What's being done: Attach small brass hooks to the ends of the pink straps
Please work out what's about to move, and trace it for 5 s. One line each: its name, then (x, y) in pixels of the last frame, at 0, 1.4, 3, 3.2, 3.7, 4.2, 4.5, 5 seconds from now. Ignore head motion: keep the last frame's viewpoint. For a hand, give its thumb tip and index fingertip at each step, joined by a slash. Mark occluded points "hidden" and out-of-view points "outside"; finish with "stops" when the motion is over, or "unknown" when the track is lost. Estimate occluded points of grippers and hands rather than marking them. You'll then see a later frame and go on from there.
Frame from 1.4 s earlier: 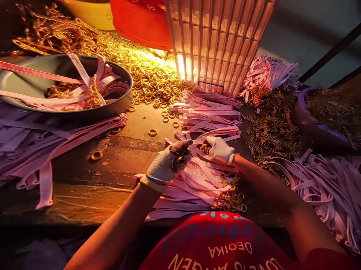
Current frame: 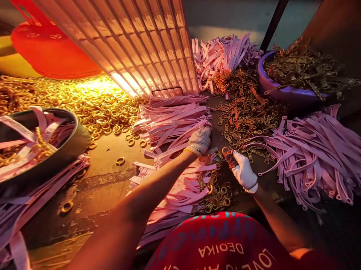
handful of brass rings: hidden hidden (152, 194) (177, 181) (182, 184) (188, 187) (185, 193) (180, 199)
small brass hook: (225, 155) (193, 175) hidden hidden hidden hidden hidden hidden
pink strap: (183, 138) (162, 166) (179, 165) hidden hidden hidden hidden hidden
small brass hook: hidden hidden hidden (230, 137) (194, 170) (190, 171) (192, 170) (192, 176)
left hand: (210, 136)/(212, 131) (194, 181)/(191, 186) (164, 169)/(168, 167) (183, 157)/(188, 160) unknown
right hand: (230, 160)/(224, 151) (199, 175)/(200, 180) (228, 143)/(230, 141) (233, 141)/(232, 137) (196, 186)/(182, 178) (192, 174)/(192, 163) (193, 175)/(196, 164) (194, 182)/(187, 172)

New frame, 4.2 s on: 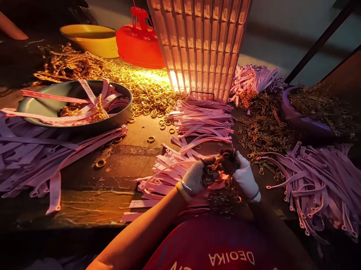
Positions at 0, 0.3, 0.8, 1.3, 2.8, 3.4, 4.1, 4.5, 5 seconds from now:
handful of brass rings: (209, 175) (206, 180) (203, 182) (205, 182) (201, 183) (203, 183) (190, 172) (201, 171) (200, 182)
left hand: (216, 159)/(220, 161) (213, 162)/(218, 165) (216, 166)/(215, 174) (218, 164)/(223, 168) (211, 166)/(213, 159) (217, 165)/(218, 164) (202, 149)/(206, 154) (215, 167)/(214, 165) (210, 163)/(206, 167)
right hand: (222, 162)/(221, 154) (222, 163)/(225, 156) (221, 170)/(216, 160) (225, 166)/(224, 155) (225, 162)/(224, 156) (223, 172)/(219, 166) (224, 163)/(221, 162) (214, 168)/(219, 166) (223, 166)/(224, 163)

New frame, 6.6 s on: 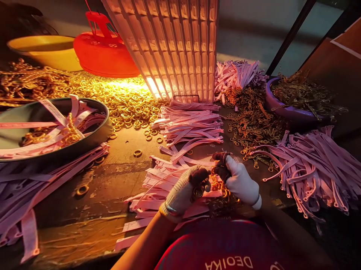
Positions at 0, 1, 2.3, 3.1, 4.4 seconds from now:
small brass hook: (214, 167) (214, 171) hidden (217, 163) (209, 174)
pink strap: (191, 145) (191, 145) (195, 142) (190, 156) (188, 159)
left hand: (209, 169)/(208, 175) (214, 177)/(209, 184) (214, 160)/(214, 166) (212, 167)/(215, 163) (209, 176)/(203, 188)
right hand: (216, 172)/(211, 160) (223, 172)/(217, 175) (225, 151)/(221, 148) (221, 167)/(217, 169) (222, 183)/(214, 176)

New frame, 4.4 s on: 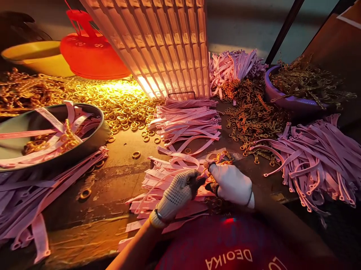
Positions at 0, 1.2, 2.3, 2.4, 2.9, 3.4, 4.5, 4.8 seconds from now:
handful of brass rings: hidden (190, 183) (197, 189) (197, 187) (198, 187) (204, 188) hidden hidden
small brass hook: hidden (232, 137) (212, 169) (210, 170) (209, 171) (217, 167) (227, 157) (231, 157)
left hand: (206, 175)/(200, 187) (193, 161)/(202, 164) (206, 176)/(208, 165) (206, 175)/(208, 165) (203, 168)/(205, 161) (217, 171)/(214, 177) (220, 148)/(218, 153) (218, 141)/(217, 140)
right hand: (221, 182)/(212, 175) (235, 139)/(234, 135) (215, 177)/(207, 162) (213, 178)/(205, 164) (216, 179)/(208, 170) (229, 178)/(218, 171) (231, 164)/(227, 161) (234, 161)/(227, 157)

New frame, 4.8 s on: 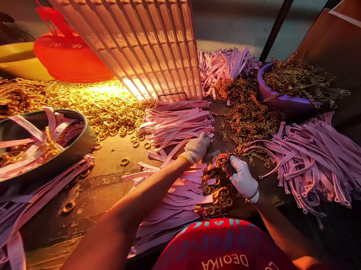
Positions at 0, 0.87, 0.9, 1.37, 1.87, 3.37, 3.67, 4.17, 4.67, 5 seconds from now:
handful of brass rings: hidden hidden hidden hidden hidden (187, 211) (186, 209) (183, 205) (179, 202) (184, 209)
small brass hook: (223, 161) (201, 177) (201, 179) (201, 182) hidden hidden hidden hidden hidden hidden
pink strap: (177, 148) (173, 163) (173, 164) (174, 167) (181, 168) hidden hidden hidden hidden hidden
small brass hook: hidden hidden hidden hidden (212, 162) (202, 180) (203, 177) (200, 172) (200, 181) (200, 185)
left hand: (210, 144)/(209, 143) (201, 181)/(195, 192) (200, 179)/(194, 192) (200, 186)/(196, 197) (172, 174)/(176, 174) (199, 187)/(201, 194) (199, 190)/(204, 183) (193, 190)/(201, 171) (188, 182)/(194, 188) (203, 188)/(202, 192)
right hand: (227, 166)/(220, 161) (213, 181)/(208, 178) (214, 182)/(208, 178) (212, 189)/(207, 184) (211, 167)/(212, 164) (203, 187)/(201, 174) (200, 187)/(201, 176) (195, 187)/(203, 180) (200, 185)/(202, 173) (197, 191)/(196, 189)

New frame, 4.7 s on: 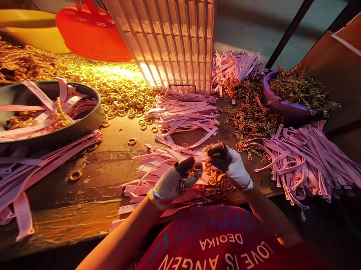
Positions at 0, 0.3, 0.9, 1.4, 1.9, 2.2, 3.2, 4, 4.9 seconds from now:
handful of brass rings: (187, 177) (192, 182) (185, 171) (180, 164) (182, 163) (192, 168) hidden hidden hidden
small brass hook: (209, 159) (208, 164) (206, 160) (210, 147) (213, 135) (204, 151) (207, 161) (205, 163) (207, 160)
pink strap: (202, 140) (202, 140) (202, 140) (201, 140) (199, 146) (186, 148) (198, 148) stops
left hand: (197, 161)/(200, 168) (210, 166)/(208, 171) (206, 160)/(200, 167) (187, 145)/(191, 144) (195, 144)/(196, 143) (204, 151)/(207, 149) (206, 159)/(201, 170) (207, 165)/(202, 176) (209, 160)/(203, 173)
right hand: (210, 161)/(210, 153) (205, 168)/(204, 167) (209, 169)/(211, 166) (216, 129)/(216, 128) (214, 134)/(211, 135) (207, 154)/(202, 154) (216, 170)/(212, 165) (218, 169)/(210, 165) (215, 166)/(208, 156)

